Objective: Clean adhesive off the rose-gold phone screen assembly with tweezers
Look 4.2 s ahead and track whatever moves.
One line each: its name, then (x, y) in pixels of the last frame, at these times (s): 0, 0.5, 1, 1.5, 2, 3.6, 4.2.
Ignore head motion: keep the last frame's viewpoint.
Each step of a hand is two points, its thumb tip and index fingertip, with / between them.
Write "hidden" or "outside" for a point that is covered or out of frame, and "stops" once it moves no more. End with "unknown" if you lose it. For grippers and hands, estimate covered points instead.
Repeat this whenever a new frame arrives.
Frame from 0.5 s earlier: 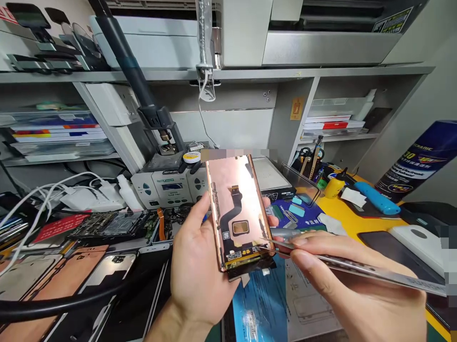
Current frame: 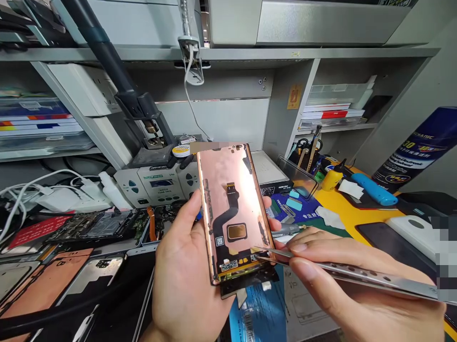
metal tweezers: (353, 274) (353, 273) (353, 272) (351, 272) (351, 282) (338, 288) (346, 289)
left hand: (207, 190)/(257, 185) (207, 189)/(256, 185) (205, 187)/(246, 188) (207, 192)/(256, 188) (204, 196)/(247, 188) (200, 195)/(238, 186) (202, 201)/(234, 186)
right hand: (296, 256)/(297, 264) (296, 254)/(297, 263) (294, 253)/(292, 260) (294, 254)/(294, 262) (281, 259)/(283, 264) (287, 270)/(280, 261) (289, 271)/(284, 259)

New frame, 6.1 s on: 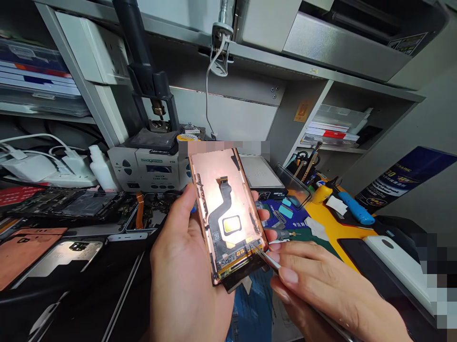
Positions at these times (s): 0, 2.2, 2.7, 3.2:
metal tweezers: (314, 304) (333, 308) (327, 312) (327, 311)

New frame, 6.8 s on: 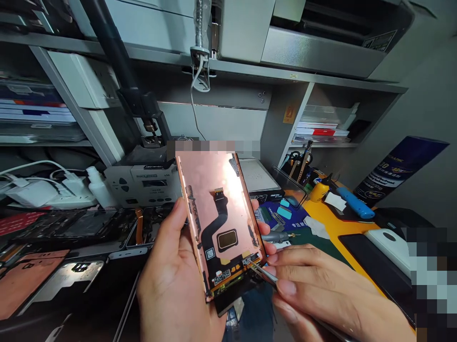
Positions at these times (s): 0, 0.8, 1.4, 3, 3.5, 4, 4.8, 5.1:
right hand: (249, 301)/(256, 282) (272, 296)/(276, 294) (274, 293)/(274, 293) (284, 283)/(280, 295) (267, 290)/(264, 294) (273, 289)/(273, 291) (276, 287)/(279, 300) (277, 294)/(279, 300)

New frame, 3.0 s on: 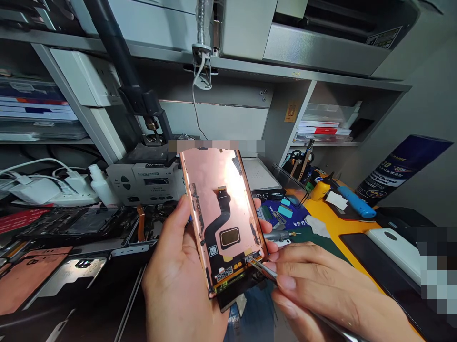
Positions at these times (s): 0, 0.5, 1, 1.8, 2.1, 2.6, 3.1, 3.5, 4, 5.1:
rose-gold phone screen assembly: hidden hidden hidden (223, 220) (223, 220) (223, 219) (235, 220) (241, 221) (239, 240) (235, 248)
metal tweezers: (307, 307) (309, 308) (309, 308) (310, 308) (311, 308) (312, 311) (394, 286) (456, 305) (377, 311) (326, 323)
right hand: (286, 280)/(283, 290) (270, 286)/(267, 290) (275, 285)/(275, 287) (279, 284)/(282, 295) (278, 291)/(281, 296) (283, 287)/(283, 295) (320, 257)/(325, 255) (332, 261)/(336, 257) (291, 276)/(295, 283) (281, 302)/(292, 320)

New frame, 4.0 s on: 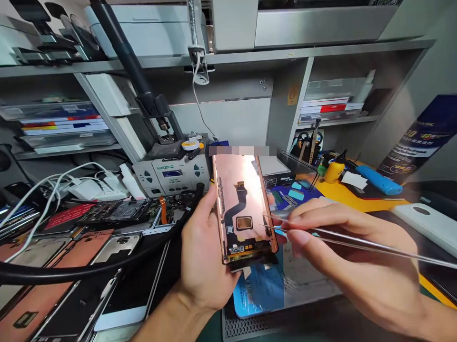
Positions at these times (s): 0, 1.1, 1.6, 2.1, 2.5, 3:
rose-gold phone screen assembly: (243, 209) (241, 217) stops
metal tweezers: (364, 243) (323, 266) (322, 266) (321, 266) (318, 263) (321, 262)
left hand: (221, 188)/(260, 188) (219, 196)/(261, 198) unknown
right hand: (288, 229)/(290, 231) (284, 257)/(290, 264) (282, 258)/(288, 265) (280, 262)/(288, 269) (278, 256)/(284, 263) (278, 254)/(284, 264)

